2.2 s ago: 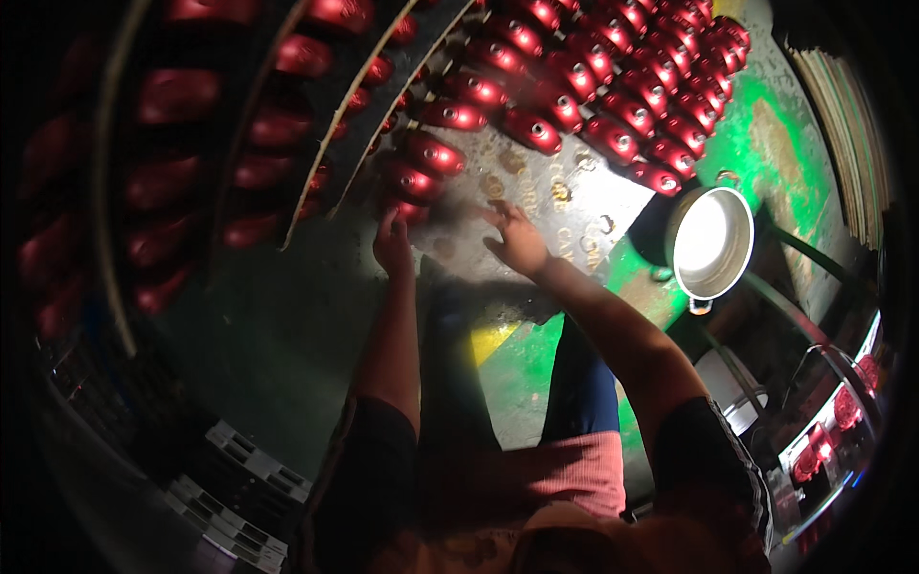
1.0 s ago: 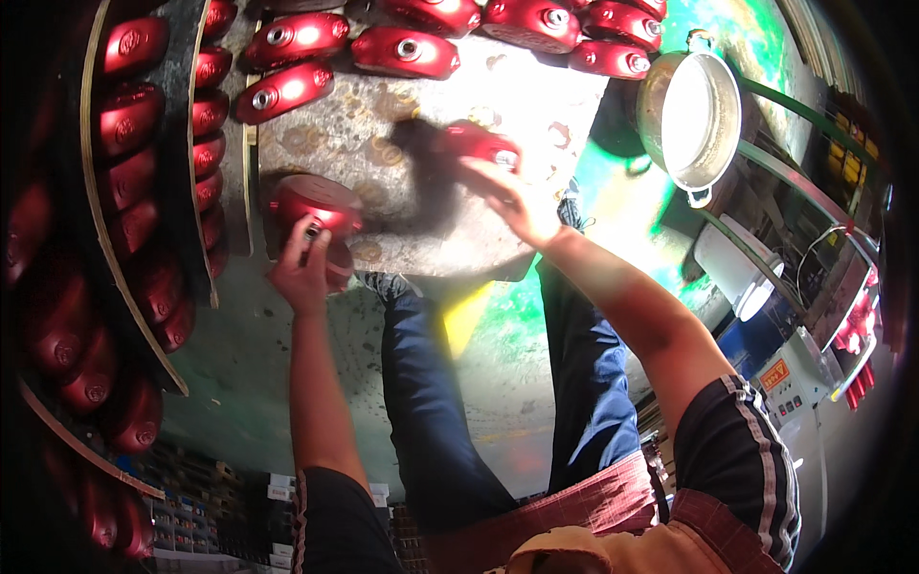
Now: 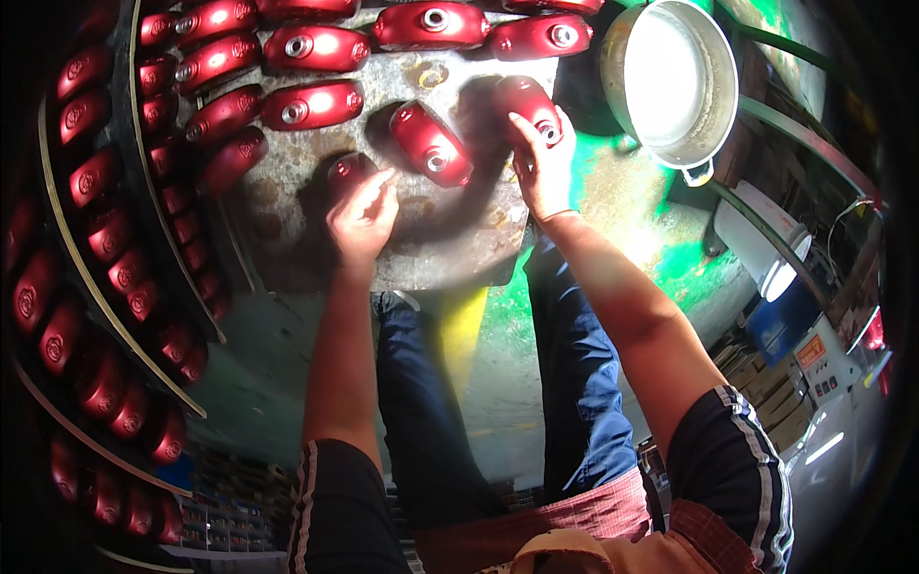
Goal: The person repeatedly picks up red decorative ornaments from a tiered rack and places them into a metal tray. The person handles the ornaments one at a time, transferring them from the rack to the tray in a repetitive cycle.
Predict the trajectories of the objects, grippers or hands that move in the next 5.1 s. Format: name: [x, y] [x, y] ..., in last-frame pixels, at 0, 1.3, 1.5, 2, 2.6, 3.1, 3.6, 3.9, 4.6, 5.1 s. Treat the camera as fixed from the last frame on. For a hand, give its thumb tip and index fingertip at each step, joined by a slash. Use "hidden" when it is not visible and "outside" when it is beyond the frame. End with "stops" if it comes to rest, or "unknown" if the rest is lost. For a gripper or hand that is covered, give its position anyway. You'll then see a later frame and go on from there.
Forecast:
red round flask: [528, 110] [858, 274] hidden hidden hidden hidden hidden hidden hidden hidden
red round flask: [350, 178] [838, 432] hidden hidden [685, 469] hidden hidden [884, 309] [870, 320] [874, 314]
red round flask: hidden hidden [856, 247] [856, 247] [856, 247] [856, 247] [856, 247] [869, 292] hidden hidden
red round flask: hidden hidden hidden hidden hidden hidden hidden hidden [864, 283] [869, 301]
left hand: [389, 189]/[386, 172] [807, 407]/[847, 303] unknown
right hand: [520, 152]/[514, 114] [839, 252]/[830, 207] unknown

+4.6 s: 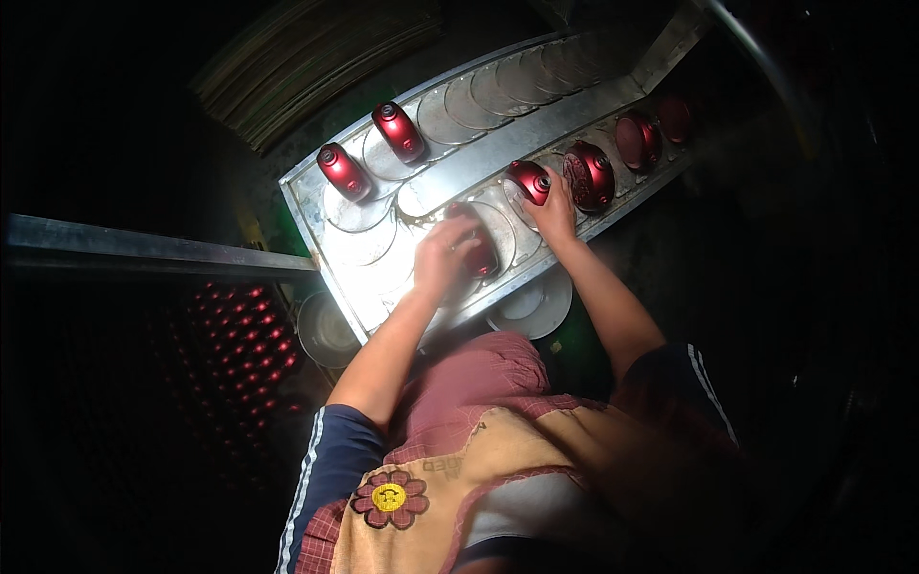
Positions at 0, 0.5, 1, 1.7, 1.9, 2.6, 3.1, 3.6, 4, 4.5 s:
red round flask: [472, 243] [526, 191] [526, 191] hidden hidden hidden hidden hidden hidden hidden
red round flask: [287, 409] [287, 409] [287, 409] [289, 408] [289, 407] [262, 426] [228, 399] [188, 395] [159, 399] [138, 283]
red round flask: hidden hidden [265, 390] [289, 366] [289, 366] [267, 380] [250, 351] [221, 281] [195, 223] [200, 147]
red round flask: [528, 185] [580, 161] hidden hidden hidden hidden hidden hidden hidden hidden
left hand: [475, 242]/[474, 221] [473, 291]/[475, 278] [314, 449]/[310, 442] [318, 403]/[299, 403] [315, 405]/[300, 403] [272, 431]/[280, 412] [248, 385]/[252, 375] [190, 389]/[196, 371] [174, 403]/[174, 385] [154, 232]/[165, 218]
right hand: [522, 202]/[545, 166] [562, 203]/[575, 180] [321, 386]/[305, 377] [307, 361]/[295, 368] [303, 361]/[293, 371] [293, 361]/[291, 361] [285, 329]/[264, 334] [250, 265]/[243, 257] [223, 206]/[218, 210] [220, 134]/[216, 144]

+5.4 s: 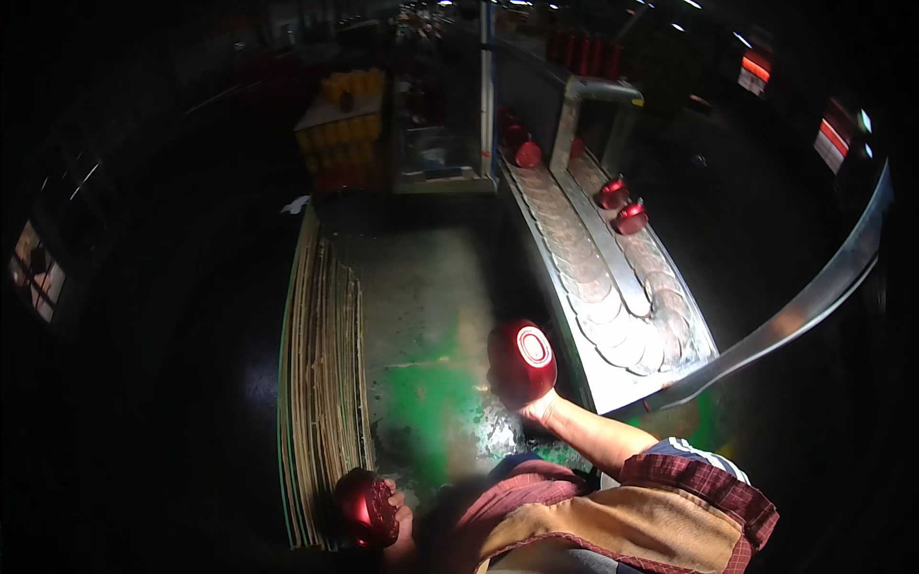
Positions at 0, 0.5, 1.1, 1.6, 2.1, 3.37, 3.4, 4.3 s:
red round flask: [366, 507] [437, 283] [652, 177] [637, 138] [637, 138] hidden hidden hidden
red round flask: [523, 360] [621, 281] [654, 249] [665, 170] [653, 174] [654, 219] [654, 219] hidden
red round flask: hidden hidden hidden hidden hidden outside outside [465, 564]
left hand: [357, 497]/[369, 473] [411, 283]/[434, 277] [652, 210]/[666, 195] [637, 214]/[661, 202] [663, 220]/[671, 216] [568, 453]/[570, 460] [565, 462]/[566, 469] [524, 544]/[527, 555]
right hand: [517, 345]/[500, 352] [625, 324]/[603, 308] [667, 289]/[689, 295] [645, 224]/[667, 211] [658, 223]/[682, 232] [507, 523]/[525, 532] [499, 527]/[515, 536] [471, 555]/[467, 562]

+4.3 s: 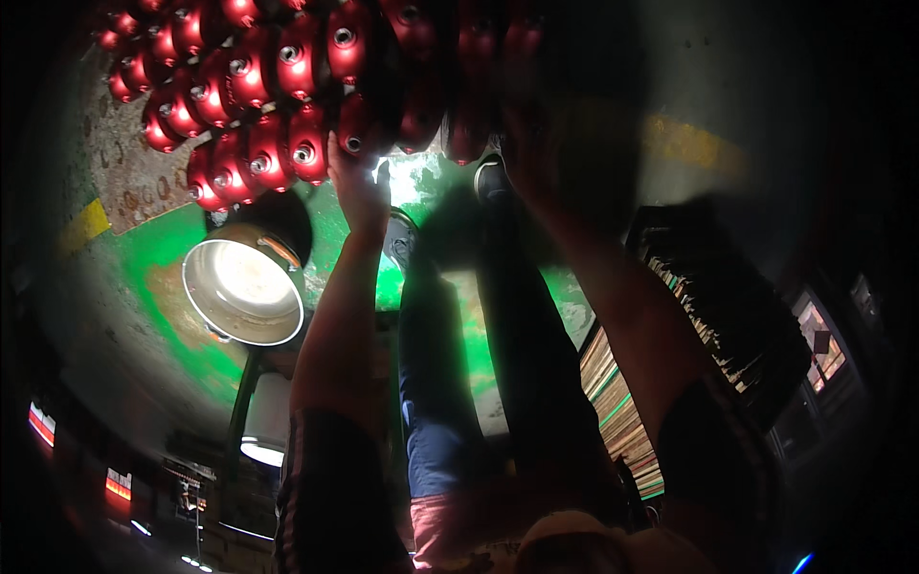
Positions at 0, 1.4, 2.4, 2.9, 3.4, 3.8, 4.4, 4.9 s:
red round flask: [359, 126] outside outside outside [327, 565] outside stops
red round flask: [523, 129] hidden outside outside outside [317, 561] [335, 572] [335, 572]
left hand: [385, 162]/[377, 135] [228, 540]/[199, 521] outside outside [326, 545]/[313, 551] [377, 568]/[367, 568] [410, 556]/[403, 555] outside

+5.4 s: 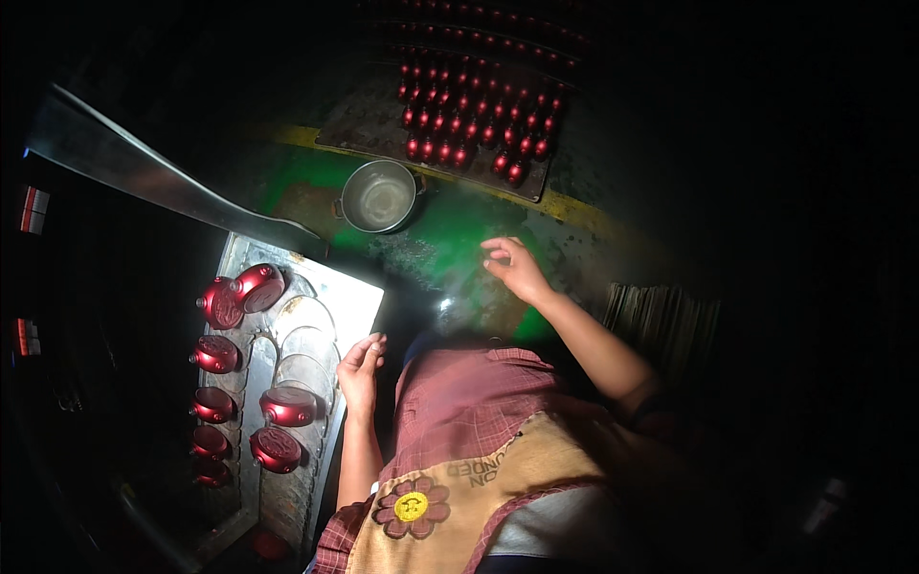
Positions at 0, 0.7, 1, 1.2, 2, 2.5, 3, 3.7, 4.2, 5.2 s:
red round flask: [501, 162] [501, 162] [501, 162] [501, 162] [468, 161] [342, 160] [269, 137] [257, 174] [297, 362] [199, 457]
red round flask: [515, 172] [515, 172] [515, 172] [515, 172] [527, 169] [432, 82] [324, 73] [391, 98] [462, 172] [211, 351]
left hand: [374, 347]/[376, 338] [458, 161]/[462, 156] [484, 170]/[492, 158] [495, 176]/[502, 160] [458, 178]/[458, 159] [313, 188]/[331, 172] [277, 170]/[290, 144] [298, 199]/[307, 173] [302, 359]/[310, 326] [224, 426]/[207, 427]
right hand: [485, 268]/[482, 249] [530, 219]/[536, 208] [502, 201]/[510, 182] [505, 189]/[511, 168] [534, 178]/[548, 169] [440, 83]/[426, 75] [339, 70]/[312, 82] [408, 97]/[377, 108] [471, 161]/[445, 179] [230, 314]/[209, 299]

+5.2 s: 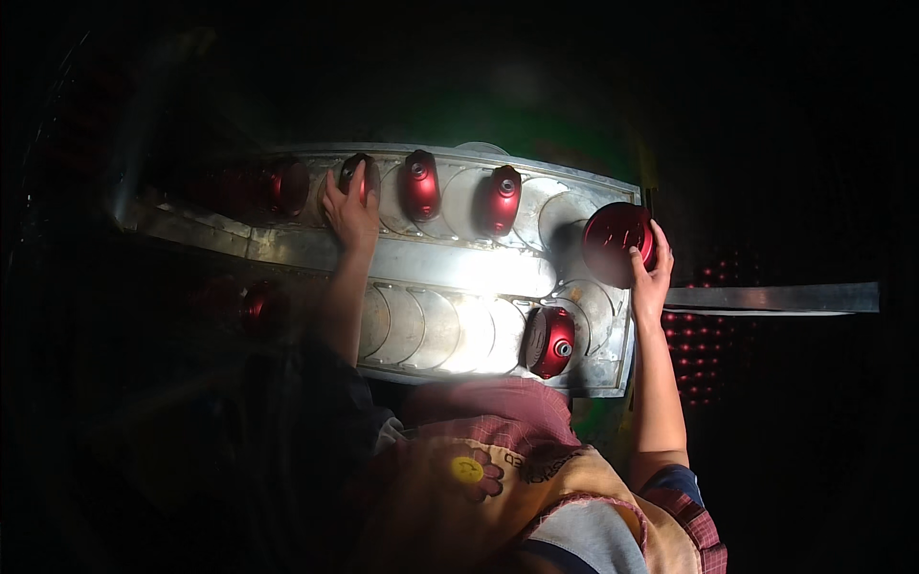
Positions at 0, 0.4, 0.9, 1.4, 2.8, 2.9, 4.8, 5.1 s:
red round flask: [356, 179] [94, 226] [94, 226] [94, 226] hidden hidden hidden hidden
red round flask: [619, 244] [517, 197] [433, 187] [333, 186] hidden hidden hidden hidden
red round flask: [500, 199] [468, 197] [378, 187] [278, 188] hidden hidden hidden hidden
red round flask: hidden hidden hidden hidden [693, 407] [693, 407] [736, 317] [741, 298]
red round flask: hidden hidden hidden hidden [668, 460] [668, 460] [790, 350] [787, 330]
left hand: [377, 193]/[370, 162] [469, 203]/[466, 172] [388, 177]/[383, 158] [512, 348]/[533, 333] [679, 414]/[693, 410] [675, 414]/[692, 409] [729, 309]/[737, 308] [732, 290]/[746, 302]
right hand: [636, 252]/[655, 225] [525, 205]/[526, 178] [448, 196]/[450, 163] [510, 385]/[512, 355] [652, 460]/[663, 460] [653, 456]/[664, 457] [794, 350]/[791, 342] [789, 330]/[792, 318]

